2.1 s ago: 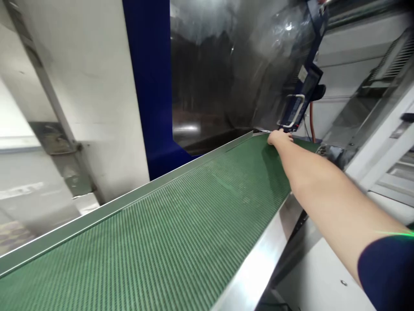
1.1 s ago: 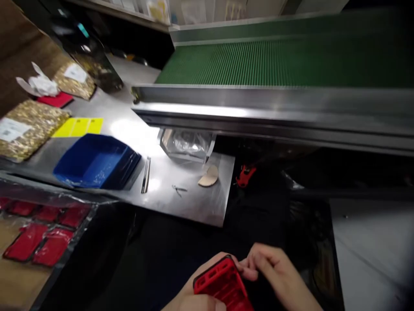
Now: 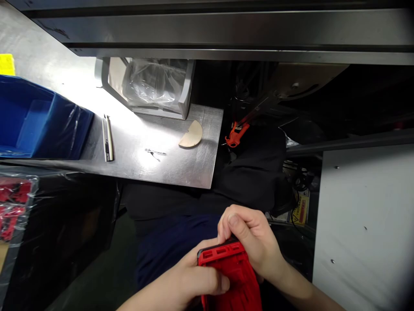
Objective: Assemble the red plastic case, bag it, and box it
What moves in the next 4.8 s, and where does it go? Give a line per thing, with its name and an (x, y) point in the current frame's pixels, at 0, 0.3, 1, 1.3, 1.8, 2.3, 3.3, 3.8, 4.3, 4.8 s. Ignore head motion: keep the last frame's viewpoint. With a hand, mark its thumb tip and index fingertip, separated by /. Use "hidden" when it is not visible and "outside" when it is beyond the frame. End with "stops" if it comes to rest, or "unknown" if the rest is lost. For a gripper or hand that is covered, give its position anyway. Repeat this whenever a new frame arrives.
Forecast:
red and black plastic case: (230, 276) (231, 278) (230, 280) (226, 279) (215, 300) (201, 294) (211, 269) (214, 270) (215, 281) (214, 282)
metal nail clipper: (155, 154) (155, 154) (155, 154) (155, 154) (155, 154) (170, 168) (208, 245) (231, 223) (206, 247) (247, 205)
left hand: (229, 296)/(254, 278) (226, 290)/(244, 267) (226, 288)/(242, 260) (229, 282)/(246, 242) outside/(227, 243) (180, 309)/(213, 231) (218, 289)/(217, 217) (212, 275)/(217, 218) (214, 286)/(227, 227) (217, 298)/(226, 232)
right hand: (227, 217)/(225, 241) (230, 221)/(219, 243) (252, 222)/(231, 234) (285, 206)/(265, 226) (151, 164)/(154, 149) (168, 173)/(170, 165) (213, 256)/(208, 245) (236, 236)/(232, 226) (222, 253)/(209, 247) (250, 213)/(248, 204)

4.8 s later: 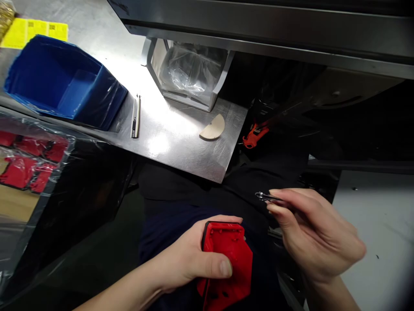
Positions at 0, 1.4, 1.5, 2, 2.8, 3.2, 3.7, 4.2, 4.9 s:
red and black plastic case: (226, 263) (193, 249) (193, 241) (207, 206) (215, 210) (219, 207) (211, 206) (212, 197) (208, 198)
metal nail clipper: (268, 199) (173, 137) stops
left hand: (235, 274)/(238, 222) (174, 220)/(200, 202) (170, 201)/(195, 197) (193, 173)/(210, 177) (224, 239)/(195, 162) (210, 190)/(219, 179) (203, 177)/(223, 182) (197, 183)/(213, 171) (204, 182)/(211, 172)
right hand: (270, 207)/(272, 196) (193, 160)/(194, 152) (210, 174)/(207, 174) (212, 231)/(205, 223) (218, 236)/(212, 235) (219, 232)/(212, 227) (211, 225)/(212, 224) (212, 214)/(207, 214) (208, 202)/(206, 210)

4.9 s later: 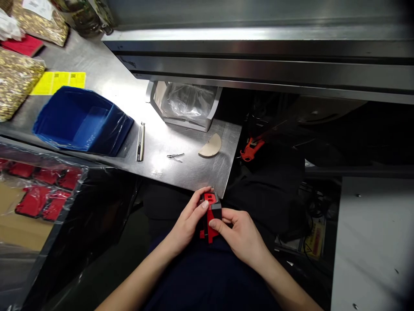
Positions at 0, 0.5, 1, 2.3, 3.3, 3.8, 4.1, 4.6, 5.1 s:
red and black plastic case: (211, 216) (209, 219) (215, 212) (186, 236) (188, 234) stops
beige half-round pad: (211, 146) (211, 146) (211, 146) (227, 185) (200, 230) (198, 224) (195, 230) (192, 234) (192, 234)
left hand: (206, 200)/(212, 189) (209, 194)/(219, 199) (221, 241)/(213, 185) (177, 205)/(184, 196) (188, 203)/(200, 209) (186, 201)/(200, 207) (186, 201)/(200, 207) (184, 201)/(199, 205) (184, 200)/(198, 203)
right hand: (211, 220)/(210, 228) (205, 227)/(211, 236) (223, 203)/(215, 209) (222, 179)/(220, 178) (197, 235)/(208, 232) (198, 233)/(207, 231) (196, 235)/(203, 233) stops

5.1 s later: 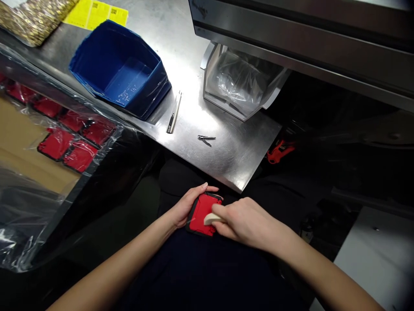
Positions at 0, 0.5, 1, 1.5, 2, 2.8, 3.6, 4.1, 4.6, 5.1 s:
red and black plastic case: (204, 214) (204, 212) (204, 212) (204, 213) (202, 212) (208, 217) (167, 228) (172, 250) (197, 210) (194, 210)
beige half-round pad: (213, 219) (220, 209) (214, 214) (216, 218) (227, 191) (233, 148) stops
orange air blow gun: (280, 152) (280, 152) (280, 152) (280, 152) (280, 152) (277, 152) (218, 233) (241, 215) (226, 214) (279, 168)
left hand: (208, 184)/(218, 190) (203, 177)/(217, 189) (207, 183)/(217, 190) (208, 183)/(218, 190) (206, 183)/(217, 189) (210, 188)/(220, 188) (154, 213)/(174, 198) (165, 288)/(186, 194) (191, 223)/(216, 193) (184, 181)/(207, 182)
right hand: (216, 222)/(222, 220) (220, 216)/(226, 216) (218, 218)/(225, 217) (218, 220)/(224, 220) (223, 194)/(229, 196) (280, 153)/(273, 146) (228, 233)/(231, 228) (242, 227)/(261, 223) (236, 218)/(241, 214) (288, 163)/(280, 156)

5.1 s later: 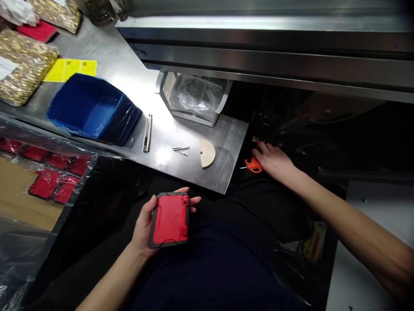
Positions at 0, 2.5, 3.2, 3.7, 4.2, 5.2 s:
red and black plastic case: (170, 219) (214, 170) stops
orange air blow gun: (256, 163) (256, 145) stops
clear plastic bag: hidden hidden (228, 126) (254, 187) (261, 180) (253, 190)
right hand: (262, 156)/(255, 151) (236, 191)/(232, 191) (223, 157)/(224, 151) (259, 187)/(252, 196) (275, 191)/(269, 196) (255, 194)/(266, 209)

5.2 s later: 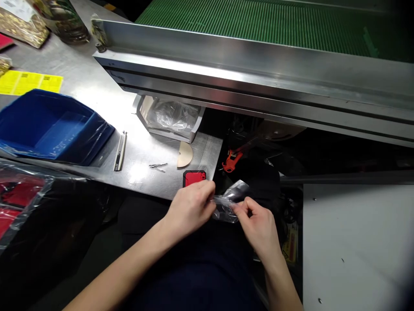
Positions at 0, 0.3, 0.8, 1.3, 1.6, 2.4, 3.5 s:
red and black plastic case: (194, 182) (194, 182) (194, 182) (190, 187) (209, 196) (209, 211) (186, 206)
clear plastic bag: (229, 202) (222, 215) (195, 241) (164, 224) (177, 216) (208, 203) (184, 201)
left hand: (212, 201)/(212, 203) (208, 208)/(209, 214) (181, 245)/(167, 269) (146, 217)/(137, 253) (161, 212)/(141, 238) (198, 228)/(196, 235) (170, 195)/(157, 210)
right hand: (231, 206)/(241, 220) (226, 224)/(238, 231) (200, 245)/(201, 230) (197, 196)/(198, 199) (215, 215)/(216, 204) (212, 224)/(214, 228) (196, 223)/(195, 226)

